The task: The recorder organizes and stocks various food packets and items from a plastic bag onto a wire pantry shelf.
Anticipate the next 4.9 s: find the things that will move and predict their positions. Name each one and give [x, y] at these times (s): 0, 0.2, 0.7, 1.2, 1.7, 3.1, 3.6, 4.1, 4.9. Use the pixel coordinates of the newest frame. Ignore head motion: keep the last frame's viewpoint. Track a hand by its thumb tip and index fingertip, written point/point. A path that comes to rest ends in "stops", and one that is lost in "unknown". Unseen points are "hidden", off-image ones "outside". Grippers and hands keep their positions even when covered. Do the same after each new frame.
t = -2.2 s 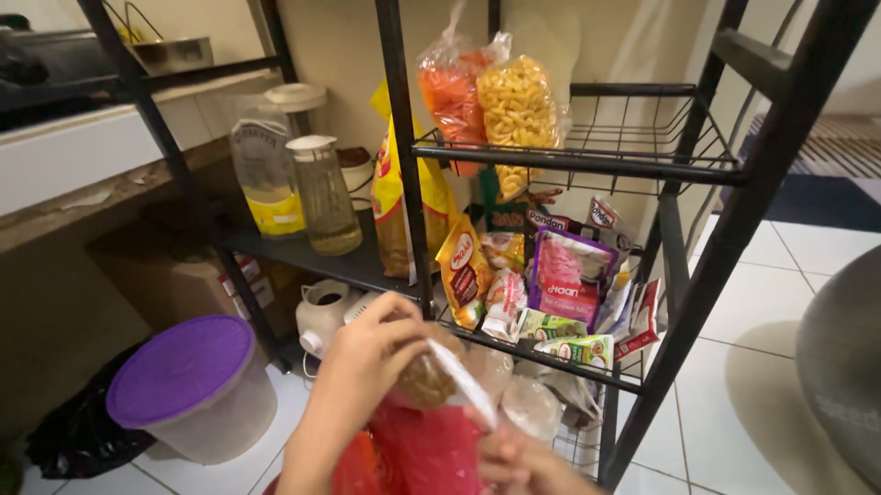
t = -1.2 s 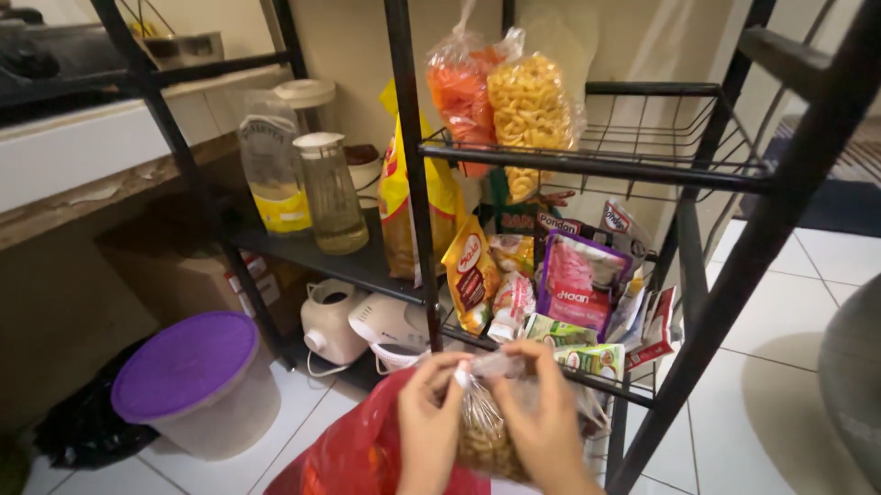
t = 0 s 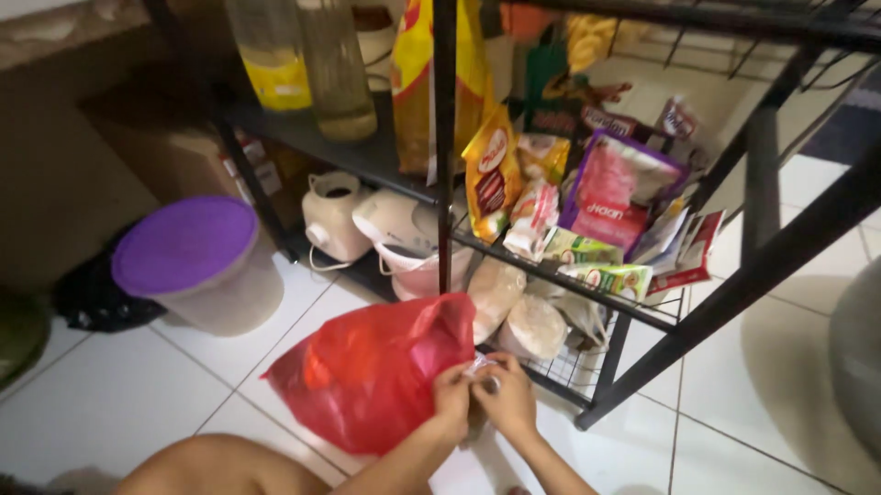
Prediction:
clear bag of brown snacks: [475, 412] [474, 412] [475, 426] [469, 427] [468, 426] [479, 425] [493, 275] outside outside
left hand: [469, 374]/[474, 365] [472, 385]/[471, 379] [479, 395]/[478, 393] [480, 391]/[476, 384] [471, 387]/[462, 377] [479, 399]/[481, 390] [471, 304]/[473, 276] outside outside
right hand: [474, 385]/[479, 380] [480, 393]/[487, 389] [486, 398]/[492, 395] [482, 402]/[485, 393] [478, 394]/[476, 393] [493, 379]/[491, 374] [509, 277]/[504, 246] outside outside

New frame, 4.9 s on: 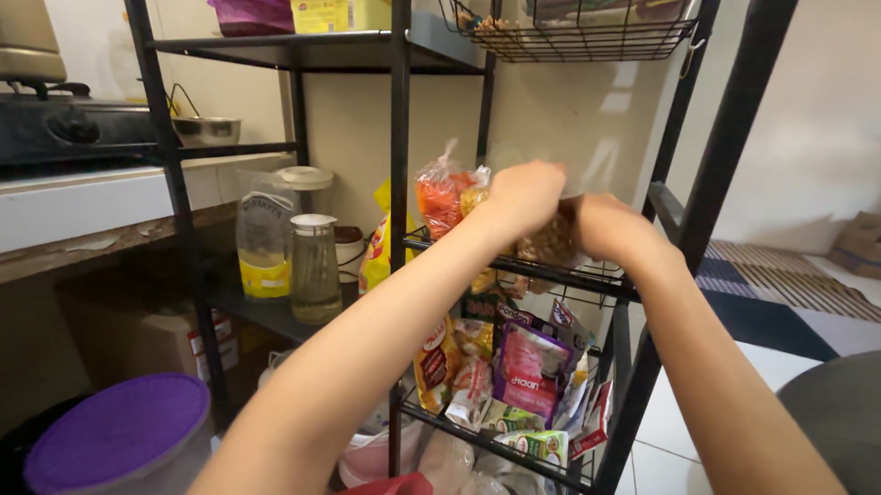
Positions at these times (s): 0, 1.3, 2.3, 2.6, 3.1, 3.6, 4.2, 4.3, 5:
red plastic bag: [392, 487] outside outside outside outside outside outside stops
left hand: [551, 189]/[554, 183] outside outside outside outside outside/[272, 483] outside outside outside
right hand: [564, 222]/[560, 221] outside outside outside outside outside outside outside outside

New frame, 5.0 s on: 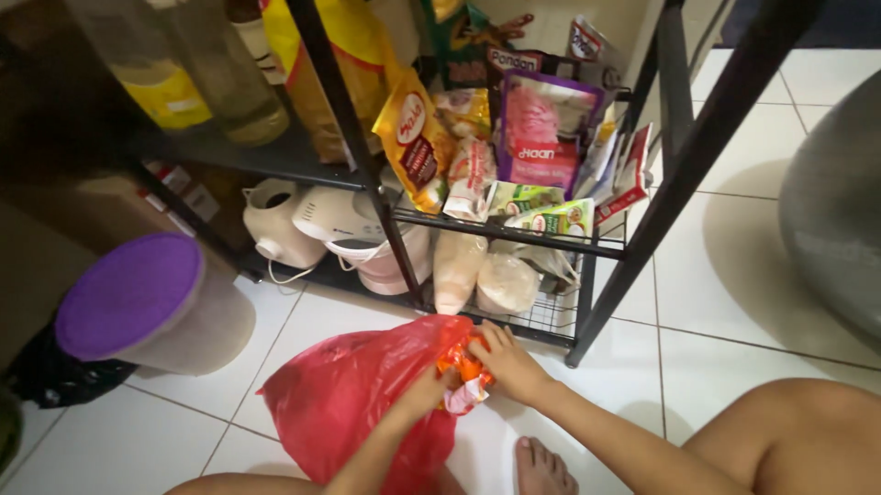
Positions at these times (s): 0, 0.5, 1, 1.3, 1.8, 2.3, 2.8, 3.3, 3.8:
orange noodle multipack: [464, 371] [467, 366] [466, 360] [467, 362] [467, 376] [470, 376] [473, 377] [471, 388] [471, 388]
orange Mie Sedaap noodle packet: hidden hidden hidden hidden hidden hidden hidden [456, 333] [453, 273]
left hand: [452, 366]/[457, 364] [440, 349]/[433, 353] [465, 375]/[455, 357] [467, 365]/[452, 336] [466, 367]/[468, 355] [473, 375]/[471, 358] [465, 379]/[461, 346] [442, 339]/[446, 286] [363, 242]/[404, 247]
right hand: [491, 380]/[470, 346] [465, 390]/[459, 366] [474, 396]/[461, 340] [474, 389]/[461, 341] [471, 384]/[466, 343] [482, 367]/[470, 339] [482, 381]/[473, 338] [467, 367]/[467, 315] [491, 263]/[492, 253]

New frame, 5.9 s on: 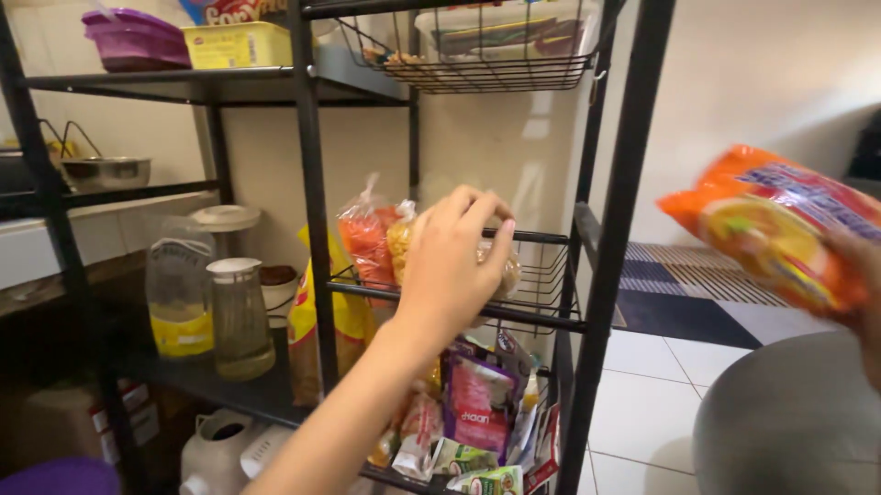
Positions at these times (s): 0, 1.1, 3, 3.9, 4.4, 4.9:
clear bag of brown snacks: [500, 268] [474, 267] [478, 319] stops
orange Mie Sedaap noodle packet: [778, 231] [506, 205] [529, 306] stops
left hand: [510, 228]/[503, 221] [510, 273]/[504, 260] [404, 456]/[406, 444] outside outside outside
right hand: [806, 248]/[816, 245] [517, 200]/[523, 187] unknown

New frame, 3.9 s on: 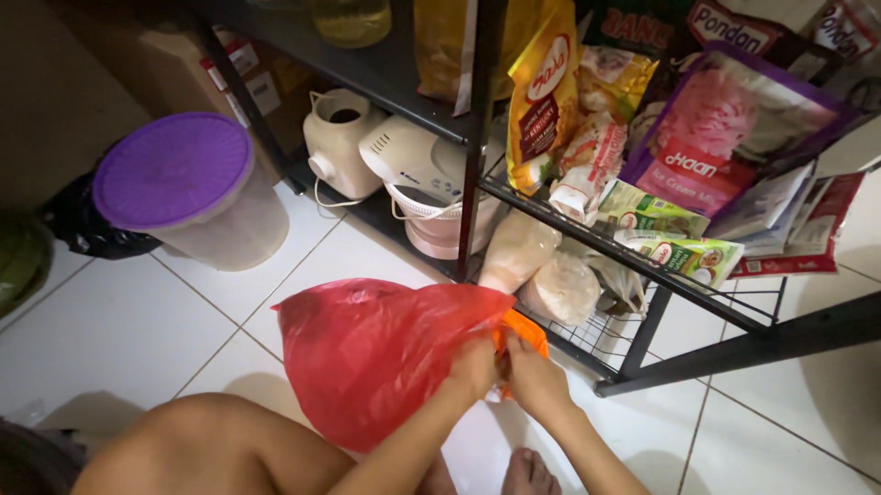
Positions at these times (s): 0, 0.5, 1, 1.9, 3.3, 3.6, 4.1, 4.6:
orange noodle multipack: [518, 344] [514, 381] stops
orange Mie Sedaap noodle packet: hidden [507, 301] [607, 285] [651, 289] [721, 280] [746, 280] [734, 276] [721, 321]
left hand: [502, 362]/[489, 346] [494, 310]/[479, 271] [506, 248]/[506, 251] [519, 254]/[520, 252] [572, 275]/[559, 287] [559, 270]/[556, 277] [562, 258]/[570, 278] [559, 265]/[558, 283]
right hand: [513, 366]/[510, 328] [527, 328]/[528, 286] [676, 306]/[673, 252] [793, 305]/[727, 273] outside/[813, 297] outside/[851, 314] outside/[825, 253] outside/[842, 281]

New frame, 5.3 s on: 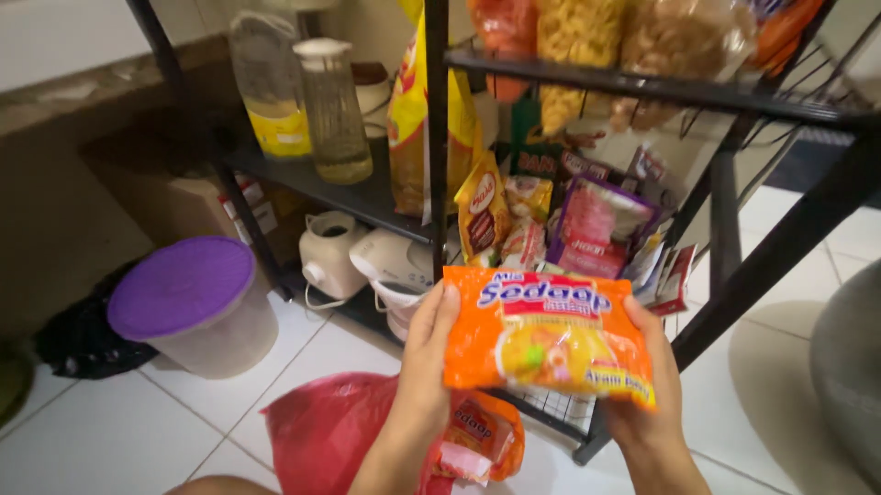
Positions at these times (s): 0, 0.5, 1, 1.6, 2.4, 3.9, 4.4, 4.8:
clear bag of brown snacks: [677, 52] [677, 52] [690, 27] [700, 41] [709, 47] [654, 99] hidden hidden
orange noodle multipack: [480, 437] [480, 437] [480, 437] [480, 437] [480, 437] [480, 437] [473, 429] [471, 419]
orange Mie Sedaap noodle packet: [548, 330] [695, 303] outside outside outside hidden hidden hidden
left hand: [444, 300]/[460, 282] [596, 234]/[619, 207] outside outside outside [524, 331]/[530, 310] [443, 435]/[443, 431] [451, 449]/[446, 444]
right hand: [638, 308]/[607, 299] [746, 354]/[768, 259] outside outside outside [552, 347]/[552, 341] [460, 459]/[456, 433] [459, 458]/[452, 402]

